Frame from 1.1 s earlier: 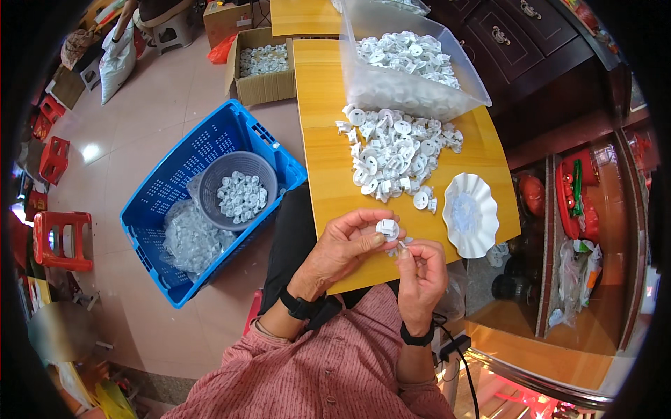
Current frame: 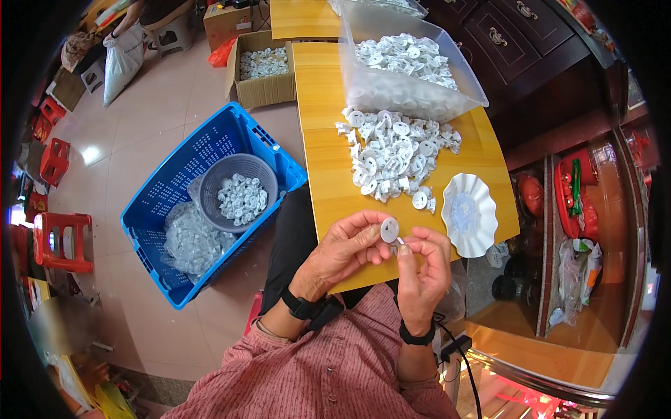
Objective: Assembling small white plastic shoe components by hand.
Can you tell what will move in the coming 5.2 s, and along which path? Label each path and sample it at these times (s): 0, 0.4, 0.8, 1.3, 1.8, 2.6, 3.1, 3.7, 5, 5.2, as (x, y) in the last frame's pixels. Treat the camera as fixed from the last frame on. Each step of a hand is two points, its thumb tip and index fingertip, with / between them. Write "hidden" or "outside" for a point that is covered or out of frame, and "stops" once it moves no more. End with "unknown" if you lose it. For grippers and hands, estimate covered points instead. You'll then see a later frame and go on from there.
white round plastic disc: (419, 200) (419, 200) (419, 200) (419, 200) (419, 200) (419, 200) (419, 200) (420, 200) (381, 223) (382, 223)
left hand: (373, 227)/(389, 219) (375, 229)/(390, 225) (379, 233)/(394, 225) (383, 237)/(395, 230) (382, 234)/(395, 228) (218, 177)/(238, 174) (332, 197)/(338, 188) (375, 221)/(379, 215) (376, 228)/(383, 208) (377, 228)/(383, 208)
right hand: (405, 249)/(412, 248) (401, 247)/(408, 247) (402, 250)/(408, 248) (399, 249)/(405, 247) (397, 248)/(401, 248) (429, 251)/(432, 249) (420, 236)/(423, 222) (422, 213)/(427, 205) (428, 254)/(429, 248) (420, 257)/(421, 250)

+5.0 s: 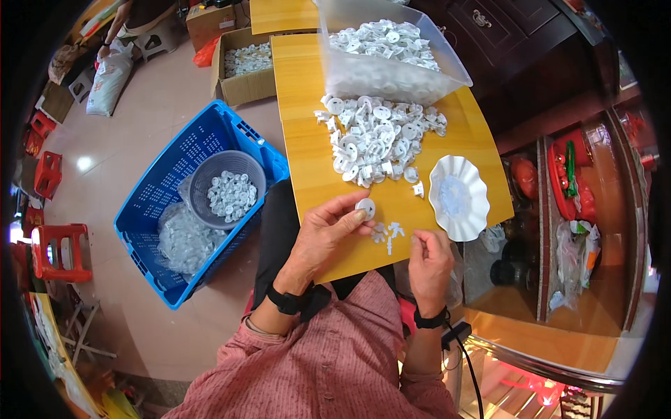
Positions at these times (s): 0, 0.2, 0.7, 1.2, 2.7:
right hand: (417, 239)/(418, 233) (410, 243)/(411, 236) (412, 249)/(415, 237) (408, 261)/(411, 247) (400, 236)/(402, 229)

